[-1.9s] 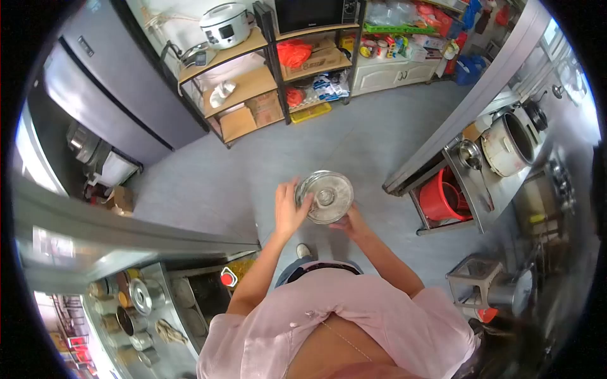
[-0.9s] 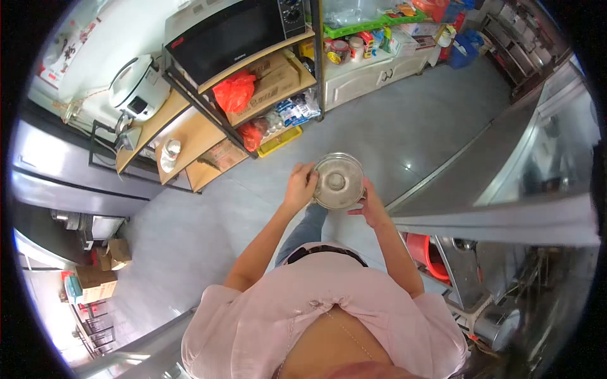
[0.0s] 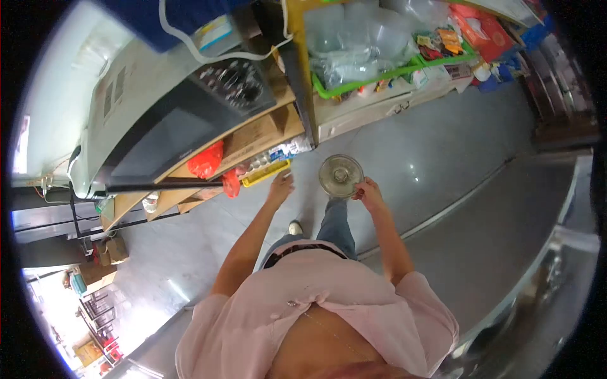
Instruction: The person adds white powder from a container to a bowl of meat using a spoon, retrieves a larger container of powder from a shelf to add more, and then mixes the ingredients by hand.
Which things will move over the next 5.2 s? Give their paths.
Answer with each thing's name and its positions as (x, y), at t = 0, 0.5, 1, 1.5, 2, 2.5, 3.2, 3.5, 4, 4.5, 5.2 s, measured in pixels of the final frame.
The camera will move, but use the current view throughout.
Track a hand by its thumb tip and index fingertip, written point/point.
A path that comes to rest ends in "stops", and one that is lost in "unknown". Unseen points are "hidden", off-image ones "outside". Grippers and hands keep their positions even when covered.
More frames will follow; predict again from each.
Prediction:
left hand: (291, 176)/(291, 170) (263, 224)/(264, 227) (272, 225)/(273, 229) (281, 302)/(284, 303) (299, 335)/(300, 334) (285, 355)/(286, 352) outside outside outside outside outside
right hand: (357, 182)/(359, 182) (339, 115)/(341, 116) (338, 119)/(341, 119) (312, 176)/(311, 176) (235, 258)/(229, 255) (217, 314)/(219, 312) outside outside outside outside outside

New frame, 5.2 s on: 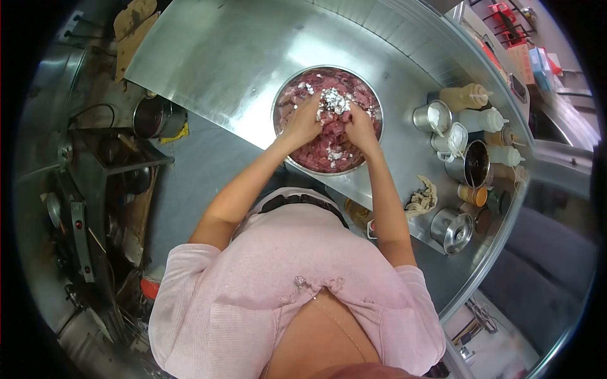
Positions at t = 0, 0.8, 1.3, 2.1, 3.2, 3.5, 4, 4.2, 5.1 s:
left hand: (327, 123)/(321, 94) (326, 123)/(320, 105) (324, 134)/(305, 91) (307, 152)/(311, 105) (334, 134)/(329, 104) (315, 139)/(310, 121) (335, 131)/(329, 107) (327, 133)/(319, 117) (330, 121)/(325, 108)
right hand: (346, 122)/(343, 105) (340, 114)/(344, 96) (335, 121)/(342, 99) (333, 157)/(341, 114) (325, 124)/(335, 102) (344, 125)/(348, 98) (331, 115)/(340, 95) (347, 122)/(349, 112) (348, 101)/(345, 87)

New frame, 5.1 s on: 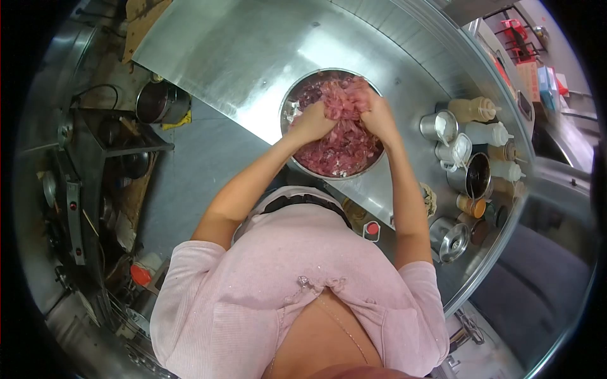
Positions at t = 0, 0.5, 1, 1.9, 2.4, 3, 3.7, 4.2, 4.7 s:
left hand: (340, 121)/(336, 107) (345, 113)/(335, 79) (326, 122)/(310, 91) (327, 122)/(317, 79) (339, 135)/(340, 102) (339, 133)/(332, 93) (318, 154)/(332, 111) (326, 142)/(333, 106) (322, 155)/(323, 114)
right hand: (360, 102)/(358, 88) (335, 97)/(334, 82) (355, 126)/(364, 99) (344, 105)/(350, 83) (350, 127)/(352, 106) (342, 111)/(349, 91) (344, 154)/(341, 118) (351, 146)/(360, 112) (324, 153)/(345, 125)

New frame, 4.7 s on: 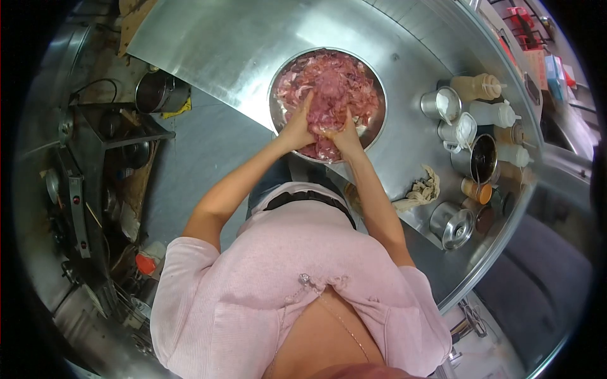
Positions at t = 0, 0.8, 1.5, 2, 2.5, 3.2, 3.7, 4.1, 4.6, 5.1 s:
left hand: (315, 133)/(313, 91) (312, 145)/(308, 100) (305, 125)/(298, 82) (327, 122)/(326, 86) (322, 115)/(322, 69) (311, 108)/(301, 74) (341, 110)/(336, 91) (319, 110)/(308, 95) (331, 104)/(326, 70) (314, 101)/(297, 69)
right hand: (315, 131)/(338, 102) (336, 144)/(336, 103) (346, 122)/(369, 87) (337, 101)/(346, 85) (333, 101)/(346, 69) (359, 101)/(357, 80) (331, 91)/(337, 73) (344, 107)/(336, 86) (325, 78)/(328, 67) (339, 79)/(338, 67)

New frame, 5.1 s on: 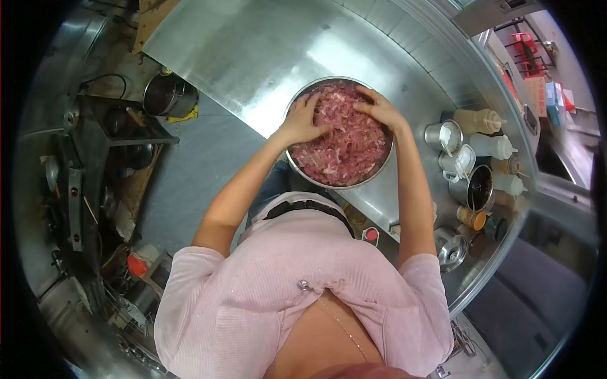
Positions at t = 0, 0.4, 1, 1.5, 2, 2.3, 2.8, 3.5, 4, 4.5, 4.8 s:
left hand: (329, 128)/(314, 94) (340, 126)/(335, 100) (344, 128)/(331, 103) (342, 143)/(340, 124) (345, 130)/(321, 93) (351, 138)/(346, 132) (324, 129)/(309, 101) (337, 141)/(338, 126) (340, 121)/(325, 87) (339, 151)/(344, 124) (324, 141)/(307, 111)
right hand: (353, 108)/(352, 95) (342, 106)/(339, 111) (344, 116)/(353, 96) (356, 121)/(356, 103) (340, 109)/(350, 100) (344, 117)/(351, 95) (353, 115)/(356, 92) (350, 126)/(351, 104) (332, 95)/(333, 90) (353, 148)/(347, 131) (360, 137)/(372, 113)

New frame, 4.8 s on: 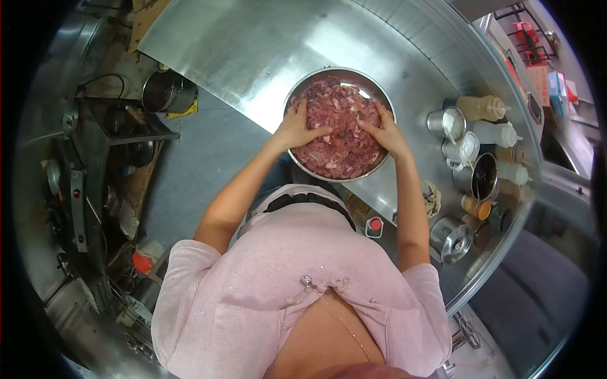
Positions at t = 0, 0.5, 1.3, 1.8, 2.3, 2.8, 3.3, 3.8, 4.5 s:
left hand: (324, 130)/(306, 100) (348, 129)/(345, 96) (332, 133)/(334, 93) (324, 138)/(330, 104) (329, 160)/(329, 115) (330, 136)/(341, 105) (323, 168)/(327, 153) (317, 140)/(320, 99) (332, 129)/(338, 109)
right hand: (361, 125)/(372, 101) (354, 112)/(355, 88) (347, 128)/(348, 100) (358, 149)/(360, 114) (348, 147)/(361, 117) (343, 146)/(359, 118) (330, 155)/(359, 145) (353, 137)/(380, 124) (357, 133)/(368, 110)

